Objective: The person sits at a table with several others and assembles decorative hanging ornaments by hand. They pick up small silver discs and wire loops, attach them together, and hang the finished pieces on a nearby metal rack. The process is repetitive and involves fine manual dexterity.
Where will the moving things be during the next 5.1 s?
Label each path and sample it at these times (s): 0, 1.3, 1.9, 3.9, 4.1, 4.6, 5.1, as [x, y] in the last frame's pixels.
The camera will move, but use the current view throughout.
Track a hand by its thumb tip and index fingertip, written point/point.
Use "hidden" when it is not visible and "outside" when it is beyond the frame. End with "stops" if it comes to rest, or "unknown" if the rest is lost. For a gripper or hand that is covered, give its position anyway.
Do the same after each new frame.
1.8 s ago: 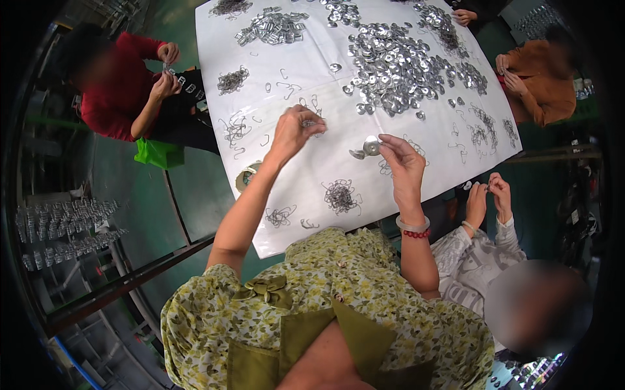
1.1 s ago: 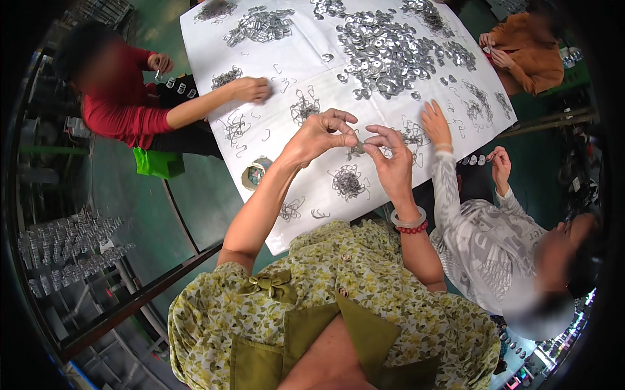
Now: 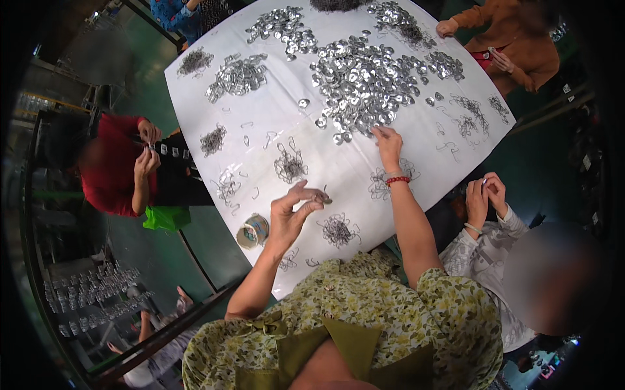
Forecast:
chain of silver discs and wire hooks: [321, 198] [343, 183] [335, 182] [331, 193] [338, 186] [338, 177] [333, 179]
thin wire hook: hidden hidden hidden hidden hidden [293, 169] [329, 172]
left hand: [321, 204]/[320, 201] [280, 167]/[274, 172] [294, 170]/[297, 168] [291, 177]/[286, 168] [281, 163]/[276, 166] [294, 156]/[295, 157] [328, 183]/[324, 179]
right hand: [371, 130]/[375, 127] [352, 184]/[355, 170] [343, 183]/[347, 165] [346, 183]/[345, 176] [350, 182]/[351, 176] [351, 173]/[350, 165] [338, 185]/[338, 176]

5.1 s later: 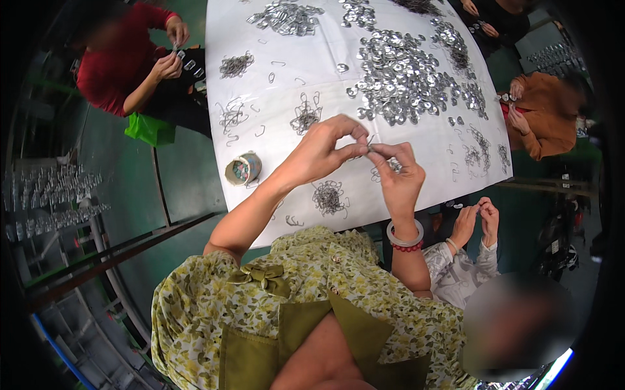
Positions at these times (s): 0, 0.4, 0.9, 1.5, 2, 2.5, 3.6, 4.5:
chain of silver discs and wire hooks: [369, 148] [364, 144] [365, 135] [358, 146] [377, 144] [360, 153] [357, 168] [344, 149]
small silver disc: hidden hidden hidden [360, 114] [385, 136] [383, 147] [370, 163] hidden
thin wire hook: [370, 140] [366, 132] [361, 127] hidden hidden hidden hidden hidden
left hand: [365, 150]/[361, 145] [360, 144]/[356, 135] [358, 131]/[358, 128] [353, 147]/[352, 144] [375, 153]/[366, 139] [295, 115]/[297, 111] [324, 130]/[328, 132] [336, 151]/[337, 146]
right hand: [370, 156]/[375, 148] [370, 146]/[373, 141] [370, 137]/[370, 129] [370, 116]/[369, 107] [391, 146]/[399, 120] [393, 154]/[397, 136] [375, 170]/[383, 154] [376, 139]/[376, 131]

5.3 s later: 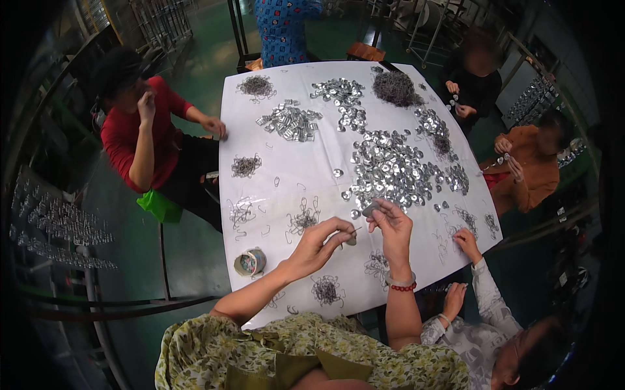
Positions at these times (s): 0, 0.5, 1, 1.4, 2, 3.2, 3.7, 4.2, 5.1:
chain of silver discs and wire hooks: [351, 238] [367, 252] [372, 244] [374, 244] [360, 263] [349, 242] [328, 286] [412, 353] [395, 365]
small silver disc: [370, 209] [381, 245] [390, 237] [391, 237] [371, 258] hidden hidden hidden hidden
small silver disc: hidden hidden hidden hidden hidden hidden [385, 218] [423, 348] [408, 369]
left hand: [349, 236]/[350, 232] [365, 258]/[358, 245] [290, 216]/[292, 216] [289, 210]/[291, 207] [362, 268]/[360, 259] [334, 242]/[335, 241] [322, 283]/[321, 283] [397, 361]/[401, 353] [284, 222]/[290, 220]
right hand: [375, 211]/[374, 200] [386, 250]/[389, 238] [393, 240]/[397, 231] [395, 235]/[399, 228] [375, 260]/[380, 253] [386, 216]/[389, 212] [385, 222]/[387, 212] [417, 353]/[435, 340] [412, 372]/[419, 368]

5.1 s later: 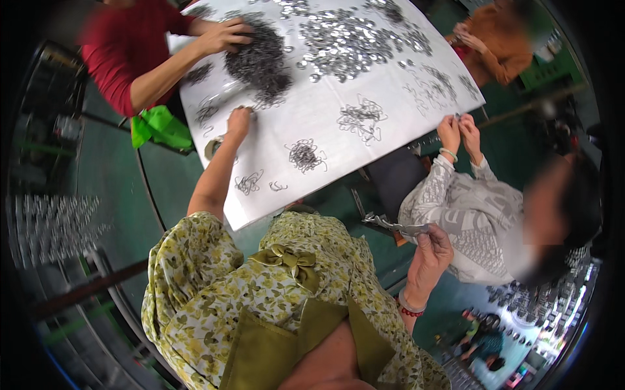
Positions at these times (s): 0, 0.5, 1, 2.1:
chain of silver discs and wire hooks: [396, 227] [417, 228] [405, 213] [385, 202]
small silver disc: [415, 230] [432, 230] [407, 215] hidden
left hand: [245, 115]/[251, 112] [276, 122]/[278, 121] [403, 220]/[401, 215] [374, 206]/[375, 201]
right hand: [421, 234]/[428, 227] [432, 237]/[437, 227] [403, 223]/[410, 216] [378, 133]/[373, 128]

